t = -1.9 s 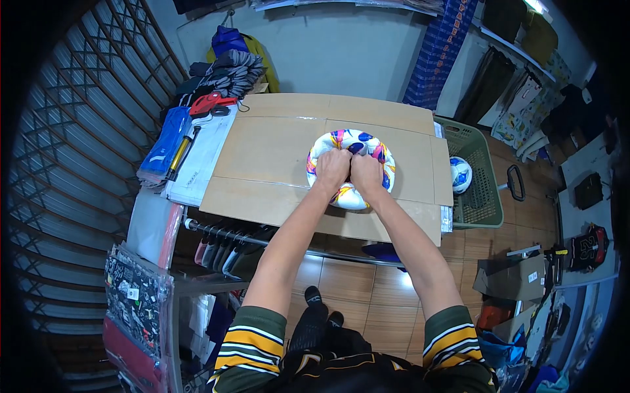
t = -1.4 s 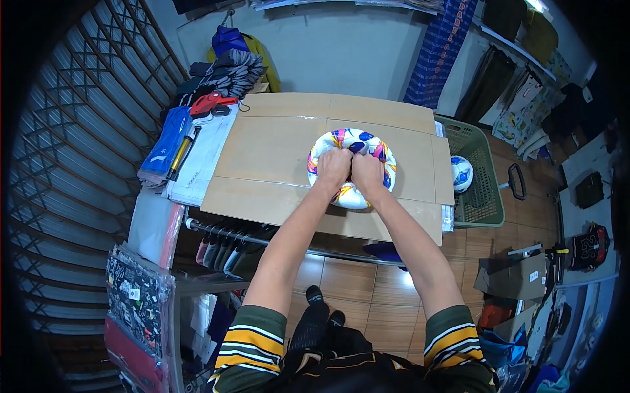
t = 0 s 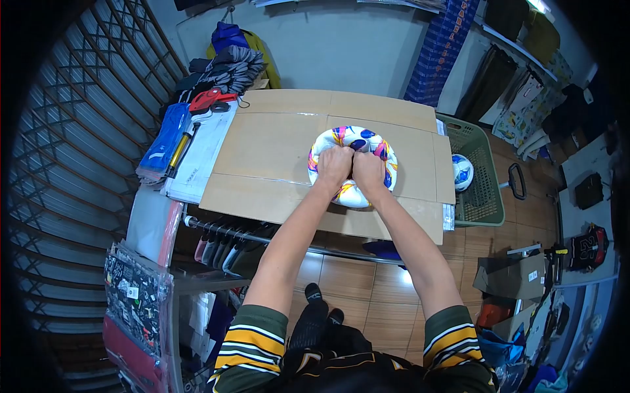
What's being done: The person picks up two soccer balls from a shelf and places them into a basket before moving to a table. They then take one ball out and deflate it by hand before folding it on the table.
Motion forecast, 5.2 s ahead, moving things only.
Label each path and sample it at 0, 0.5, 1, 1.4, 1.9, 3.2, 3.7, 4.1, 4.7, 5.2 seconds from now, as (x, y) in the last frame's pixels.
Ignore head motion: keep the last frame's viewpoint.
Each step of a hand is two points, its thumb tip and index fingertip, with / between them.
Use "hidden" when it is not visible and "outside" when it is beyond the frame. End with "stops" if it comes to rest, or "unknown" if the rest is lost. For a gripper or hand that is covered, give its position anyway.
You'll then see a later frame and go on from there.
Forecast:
white soccer ball with colorful pattern: (352, 166) (353, 166) (352, 167) (353, 169) (353, 172) (353, 162) (349, 152) (347, 147) stops
left hand: (347, 156)/(347, 158) (347, 156)/(347, 158) (347, 158)/(347, 160) (347, 165)/(347, 166) (349, 170)/(346, 173) (348, 158)/(346, 156) (335, 158)/(326, 130) (334, 152)/(330, 127) (341, 171)/(326, 117) (341, 156)/(328, 121)
right hand: (357, 160)/(358, 163) (357, 159)/(357, 163) (356, 160)/(357, 164) (356, 167)/(357, 168) (355, 173)/(357, 175) (356, 162)/(358, 164) (360, 166)/(397, 126) (352, 178)/(385, 125) (355, 177)/(380, 141) (356, 168)/(375, 143)

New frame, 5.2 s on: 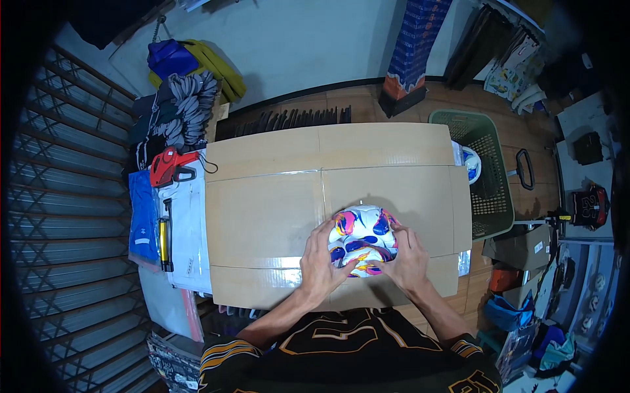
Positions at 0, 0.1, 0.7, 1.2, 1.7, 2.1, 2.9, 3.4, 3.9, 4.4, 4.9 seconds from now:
white soccer ball with colorful pattern: (362, 241) (362, 239) (360, 232) (359, 232) (359, 233) (360, 234) (360, 235) (359, 237) (359, 242) (371, 264) (375, 264)
left hand: (355, 260)/(331, 221) (354, 256)/(334, 221) (355, 244)/(337, 217) (353, 242)/(335, 218) (354, 243)/(334, 220) (356, 246)/(340, 200) (358, 242)/(344, 206) (356, 241)/(344, 208) (356, 248)/(339, 218) (343, 272)/(327, 252) (348, 276)/(334, 245)
right hand: (372, 262)/(392, 231) (371, 259)/(392, 229) (369, 249)/(383, 216) (370, 248)/(380, 213) (370, 247)/(381, 216) (370, 248)/(380, 215) (370, 247)/(381, 219) (367, 245)/(381, 219) (371, 249)/(383, 211) (372, 258)/(424, 240) (383, 269)/(420, 242)

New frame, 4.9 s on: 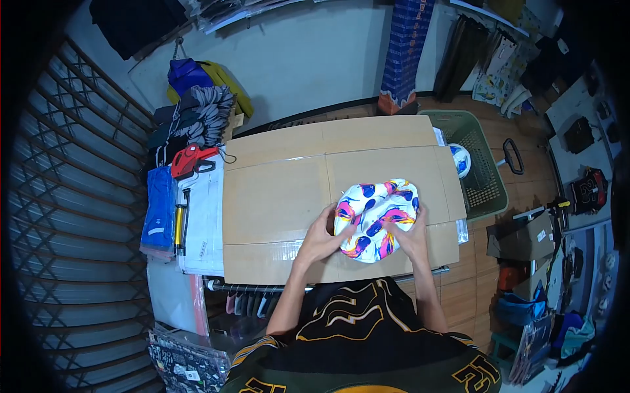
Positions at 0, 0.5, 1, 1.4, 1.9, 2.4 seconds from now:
left hand: (352, 225)/(339, 205) (341, 191)/(348, 190) (342, 188)/(347, 188) (340, 187)/(346, 188) (341, 186)/(344, 189) (342, 193)/(347, 199)
right hand: (384, 225)/(414, 202) (380, 233)/(412, 202) (362, 228)/(377, 202) (359, 227)/(374, 201) (361, 226)/(375, 199) (369, 233)/(375, 204)

